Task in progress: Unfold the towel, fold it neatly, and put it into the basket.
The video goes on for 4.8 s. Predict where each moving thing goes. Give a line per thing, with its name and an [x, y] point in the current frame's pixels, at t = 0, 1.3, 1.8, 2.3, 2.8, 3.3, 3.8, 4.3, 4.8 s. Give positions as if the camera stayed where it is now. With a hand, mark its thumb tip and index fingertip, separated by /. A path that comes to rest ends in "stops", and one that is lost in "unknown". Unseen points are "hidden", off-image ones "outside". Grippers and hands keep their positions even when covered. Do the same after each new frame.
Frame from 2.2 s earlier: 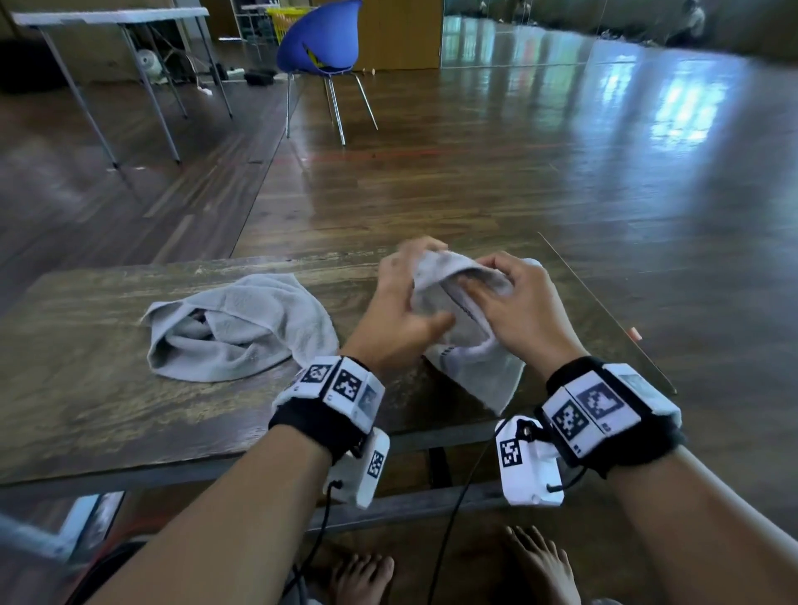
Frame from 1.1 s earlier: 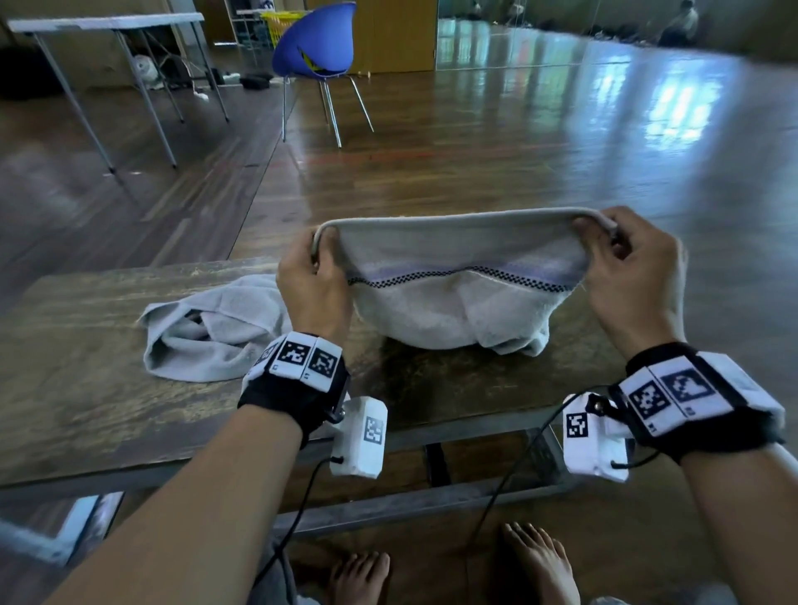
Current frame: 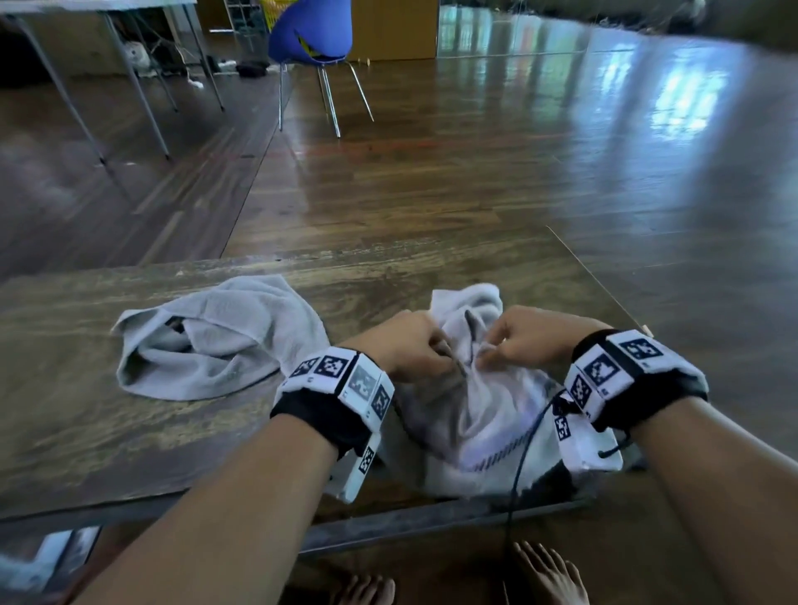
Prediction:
light grey towel with checkered stripe: [474, 393] [430, 231] [433, 203] [447, 238] [460, 317] [465, 434] [458, 378] [458, 362] [454, 390]
left hand: [448, 361]/[436, 370] [340, 202]/[347, 196] [336, 193]/[347, 204] [327, 235]/[329, 237] [333, 317]/[327, 343] [385, 467]/[375, 472] [446, 331]/[423, 301] [407, 333]/[390, 317] [348, 502]/[333, 503]
right hand: [477, 365]/[495, 373] [531, 192]/[522, 188] [540, 185]/[529, 191] [563, 231]/[552, 222] [619, 304]/[611, 317] [608, 483]/[607, 496] [502, 296]/[505, 284] [545, 329]/[562, 342] [575, 476]/[579, 481]

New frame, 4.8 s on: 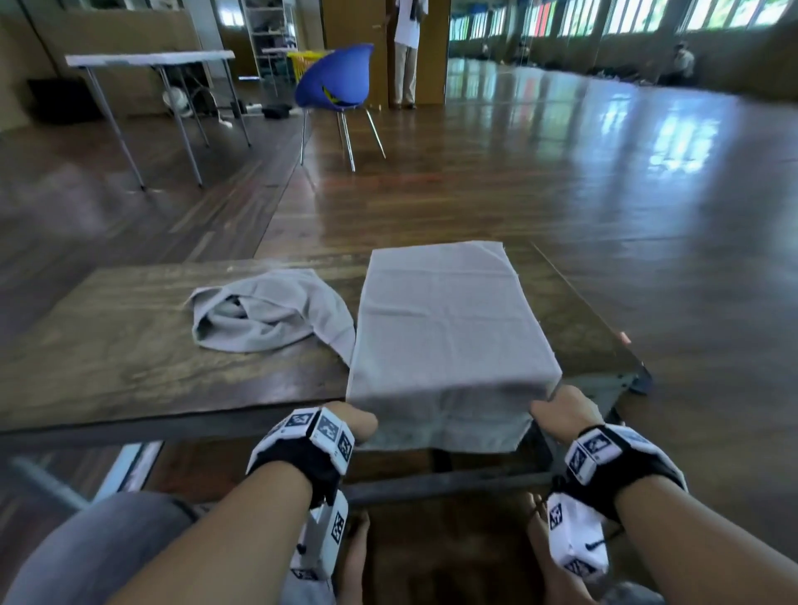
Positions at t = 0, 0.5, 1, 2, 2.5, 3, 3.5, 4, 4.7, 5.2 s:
light grey towel with checkered stripe: [446, 343] [451, 367] [446, 302] [474, 303] [474, 305] [484, 282] [477, 371] [456, 357] [453, 349] [452, 345]
left hand: [365, 422]/[353, 430] [370, 402]/[366, 414] [371, 339]/[373, 313] [465, 324]/[464, 260] [493, 326]/[456, 324] [399, 254]/[378, 276] [365, 353]/[368, 360] [391, 288]/[385, 293] [396, 290]/[388, 289] [374, 273]/[375, 271]
right hand: [538, 411]/[542, 418] [531, 395]/[537, 406] [498, 366]/[505, 337] [529, 271]/[521, 279] [530, 272]/[518, 275] [604, 241]/[592, 255] [580, 329]/[577, 347] [526, 292]/[529, 299] [520, 290]/[520, 287] [538, 292]/[535, 278]

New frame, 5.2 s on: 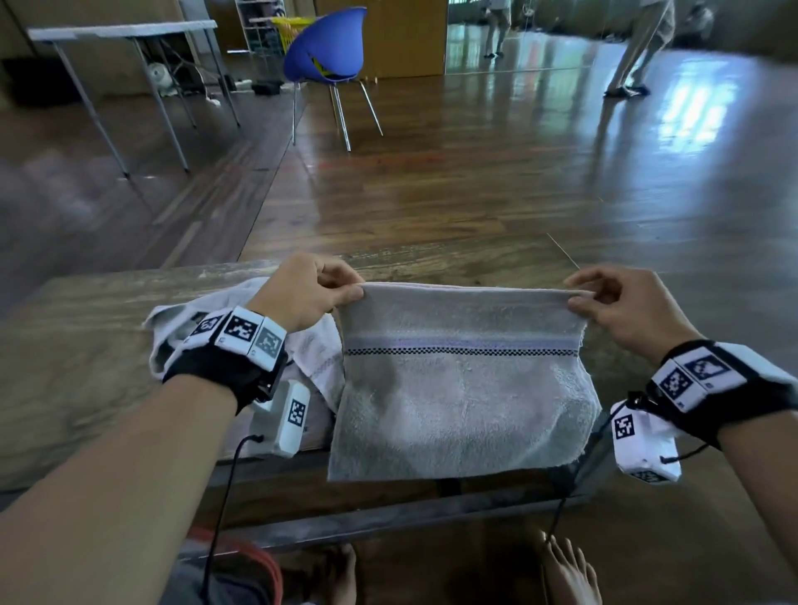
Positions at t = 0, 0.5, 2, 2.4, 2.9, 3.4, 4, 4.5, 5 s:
light grey towel with checkered stripe: [461, 380] [460, 389] [474, 340] [483, 259] [476, 385] [474, 345] [467, 292] [463, 329] [463, 328]
left hand: [363, 291]/[364, 289] [363, 301]/[356, 305] [362, 229]/[354, 237] [352, 241]/[344, 243] [364, 397]/[353, 397] [381, 302]/[374, 308] [370, 252]/[369, 252] [362, 344]/[352, 346] [353, 338]/[334, 340]
right hand: [566, 309]/[564, 293] [559, 325]/[563, 310] [598, 243]/[580, 235] [618, 266]/[615, 250] [596, 402]/[595, 410] [559, 307]/[559, 311] [571, 251]/[566, 242] [577, 352]/[578, 354] [570, 334]/[581, 353]

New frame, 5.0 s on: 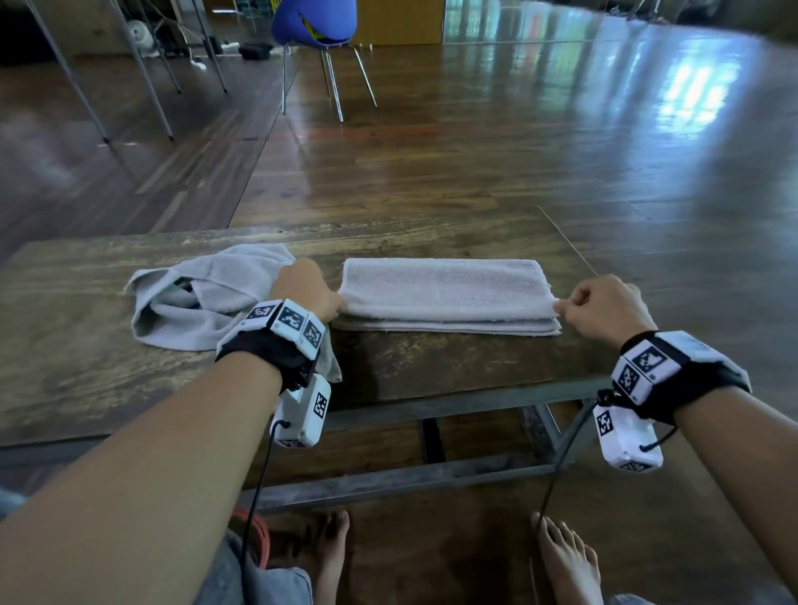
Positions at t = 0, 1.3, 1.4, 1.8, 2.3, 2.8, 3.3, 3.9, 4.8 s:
light grey towel with checkered stripe: [449, 296] [450, 340] [450, 340] [450, 340] [450, 340] [450, 340] [442, 335] [450, 316] [452, 345]
left hand: [339, 305]/[319, 306] [438, 366]/[431, 308] [436, 371]/[429, 308] [419, 381]/[396, 302] [439, 360]/[426, 302] [422, 368]/[406, 298] [396, 328]/[381, 303] [375, 382]/[409, 336] [416, 341]/[390, 358]
right hand: [554, 304]/[564, 323] [439, 366]/[437, 317] [443, 369]/[452, 312] [464, 360]/[500, 305] [431, 339]/[433, 300] [474, 337]/[507, 292] [454, 342]/[473, 321] [521, 361]/[470, 321] [499, 315]/[504, 332]

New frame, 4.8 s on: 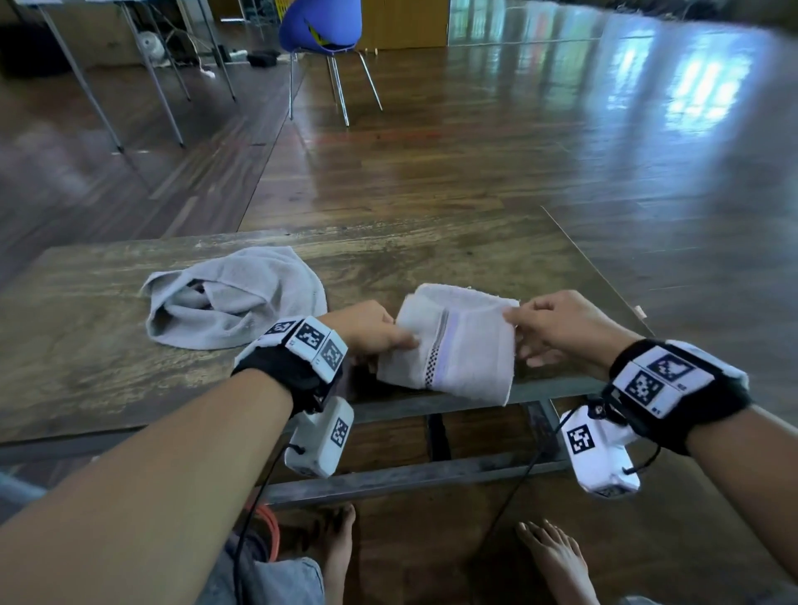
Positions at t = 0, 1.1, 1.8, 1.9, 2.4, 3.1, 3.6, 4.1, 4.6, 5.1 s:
light grey towel with checkered stripe: [454, 342] [458, 333] [444, 324] [445, 326] [451, 328] [451, 328] [452, 320] [471, 272] [143, 208] outside
left hand: [419, 338]/[394, 355] [419, 306]/[403, 321] [419, 298]/[407, 289] [434, 316]/[421, 302] [458, 325]/[450, 291] [425, 305]/[414, 278] [428, 294]/[408, 295] [466, 249]/[429, 226] [5, 162]/outside outside
right hand: [500, 312]/[505, 329] [510, 301]/[521, 314] [493, 309]/[526, 340] [501, 301]/[526, 325] [459, 320]/[464, 293] [447, 332]/[473, 288] [450, 334]/[471, 290] [498, 250]/[530, 260] [212, 172]/[259, 136] outside

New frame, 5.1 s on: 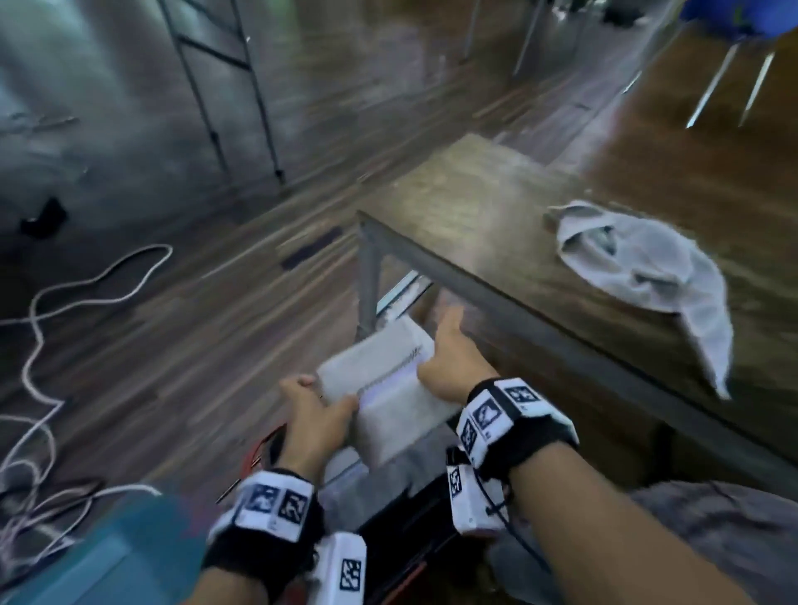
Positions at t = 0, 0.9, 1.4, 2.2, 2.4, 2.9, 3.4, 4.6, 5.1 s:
light grey towel with checkered stripe: [384, 389] [411, 428] [418, 424] [473, 435] [473, 435] hidden hidden hidden hidden
light grey towel: [648, 268] [648, 268] [648, 268] [654, 257] [656, 264] outside outside outside outside
left hand: [358, 393]/[324, 380] [397, 437]/[390, 429] [407, 439]/[400, 425] [614, 286]/[628, 271] [624, 289]/[619, 284] outside outside outside outside
right hand: [426, 357]/[453, 305] [444, 430]/[439, 421] [432, 437]/[433, 428] [707, 278]/[694, 284] [724, 315]/[712, 309] outside outside outside outside

